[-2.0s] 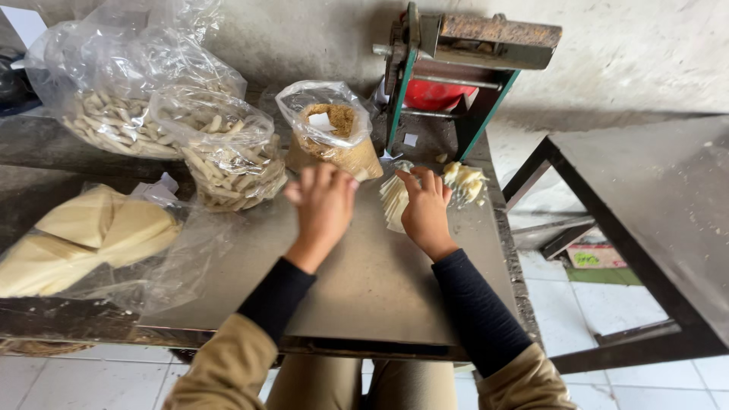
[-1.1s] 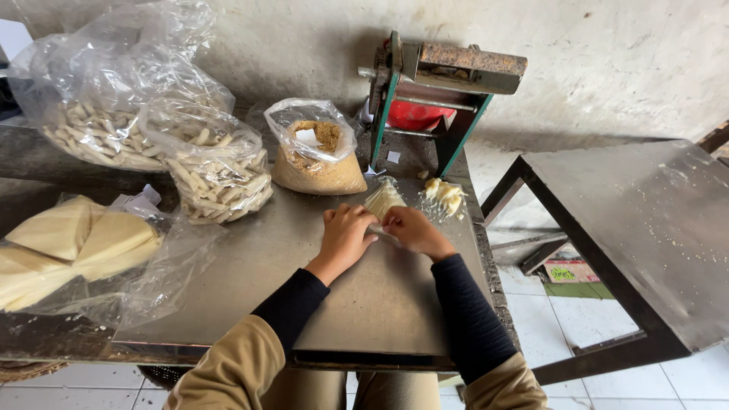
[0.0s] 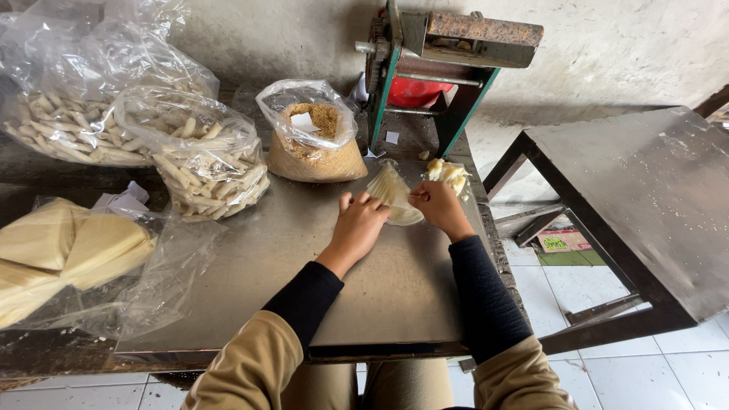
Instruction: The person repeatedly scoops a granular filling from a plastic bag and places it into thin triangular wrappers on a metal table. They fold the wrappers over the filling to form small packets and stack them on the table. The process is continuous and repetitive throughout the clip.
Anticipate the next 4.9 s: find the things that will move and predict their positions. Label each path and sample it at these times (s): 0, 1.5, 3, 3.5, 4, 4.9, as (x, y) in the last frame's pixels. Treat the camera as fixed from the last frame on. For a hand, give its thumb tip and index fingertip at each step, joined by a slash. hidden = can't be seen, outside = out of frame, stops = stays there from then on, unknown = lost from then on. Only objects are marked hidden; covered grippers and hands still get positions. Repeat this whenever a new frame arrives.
small white paper scoop: (302, 122) (302, 122) (301, 124) (321, 112) (301, 120) (349, 238)
thin triangular pastry wrapper: (398, 205) (350, 241) (348, 241) (348, 241) (348, 242) (348, 252)
left hand: (384, 218)/(386, 218) (341, 244)/(317, 241) (335, 246)/(327, 236) (334, 246)/(326, 236) (335, 247)/(326, 237) (326, 249)/(324, 236)
right hand: (410, 200)/(413, 196) (372, 180)/(371, 173) (304, 126)/(298, 123) (322, 109)/(319, 106) (300, 122)/(294, 123) (348, 222)/(344, 220)

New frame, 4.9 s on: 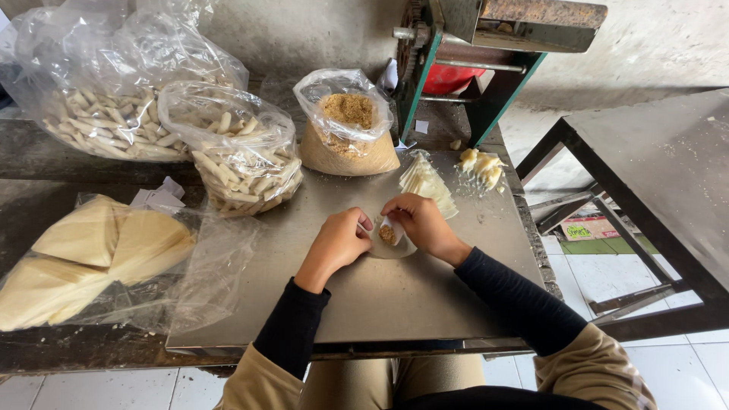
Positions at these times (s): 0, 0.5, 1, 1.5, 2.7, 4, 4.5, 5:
small white paper scoop: (391, 230) (395, 233) (402, 191) (345, 110) stops
thin triangular pastry wrapper: (391, 244) (392, 240) (392, 237) (395, 235) (390, 233) (390, 234) (389, 232) (385, 230)
left hand: (368, 242)/(366, 228) (370, 239)/(368, 227) (372, 232)/(370, 229) (381, 240)/(377, 229) (388, 241)/(382, 231) (386, 241)/(379, 236) (382, 247)/(377, 246) (386, 237)/(375, 233)
right hand: (391, 214)/(386, 212) (412, 230)/(393, 221) (410, 184)/(405, 181) (383, 121)/(385, 103) (404, 245)/(396, 235) (395, 246)/(398, 238) (397, 252)/(400, 243) (392, 235)/(398, 230)

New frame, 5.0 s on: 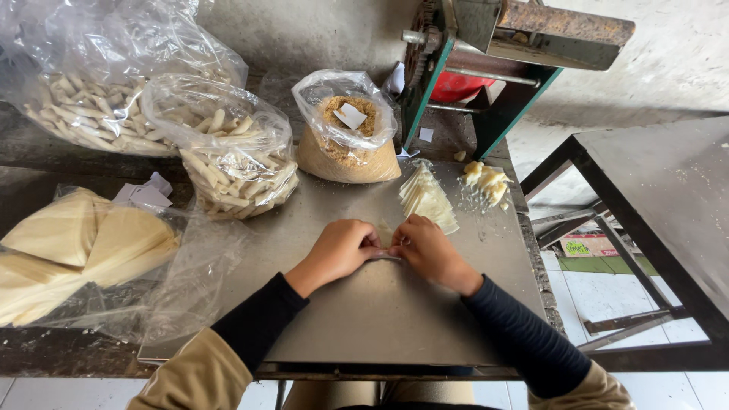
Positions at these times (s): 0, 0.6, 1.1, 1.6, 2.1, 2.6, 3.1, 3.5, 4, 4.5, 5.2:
thin triangular pastry wrapper: (384, 245) (385, 240) (389, 239) (391, 241) (389, 243) (386, 235) (392, 218) (293, 119) hidden hidden hidden
thin triangular pastry wrapper: hidden hidden hidden hidden hidden hidden hidden hidden hidden (423, 211) (389, 231)
left hand: (384, 253)/(374, 247) (386, 246)/(375, 244) (387, 243)/(377, 241) (389, 247)/(382, 242) (389, 248)/(381, 240) (375, 225)/(377, 218) (383, 225)/(380, 221) (293, 138)/(282, 133) (397, 206)/(404, 199) (412, 220)/(411, 220) (370, 228)/(375, 229)
right hand: (391, 251)/(398, 246) (390, 245)/(399, 240) (400, 239)/(403, 237) (396, 245)/(402, 240) (396, 249)/(398, 240) (415, 243)/(393, 229) (425, 226)/(397, 192) (453, 220)/(431, 189) (420, 227)/(419, 221) (422, 223)/(424, 217) (396, 241)/(390, 236)

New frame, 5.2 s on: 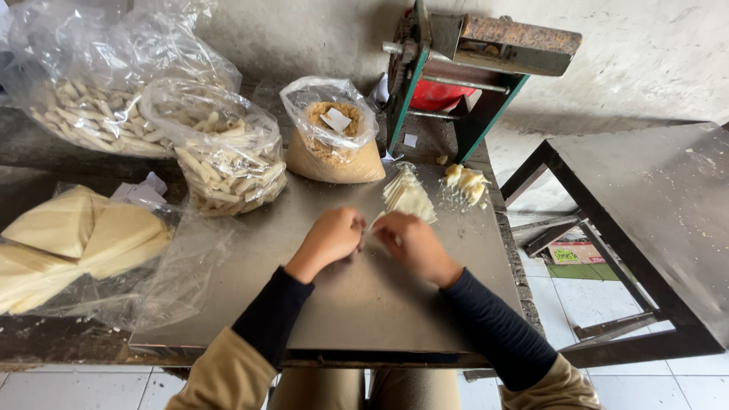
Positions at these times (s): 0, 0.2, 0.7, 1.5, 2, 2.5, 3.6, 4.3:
small white paper scoop: (336, 118) (336, 118) (328, 118) (330, 116) (329, 110) (364, 112) (353, 114) (369, 240)
thin triangular pastry wrapper: (374, 227) (374, 249) (377, 246) (375, 245) (373, 244) (371, 246) (369, 247) (373, 254)
left hand: (356, 224)/(360, 225) (358, 233)/(358, 238) (357, 246)/(354, 233) (355, 247)/(354, 233) (354, 246)/(353, 232) (351, 249)/(351, 234) stops
right hand: (380, 235)/(374, 231) (371, 238)/(369, 231) (337, 123)/(345, 113) (335, 114)/(326, 108) (327, 115)/(327, 106) (372, 108)/(374, 102) (363, 111)/(366, 106) (375, 230)/(372, 225)

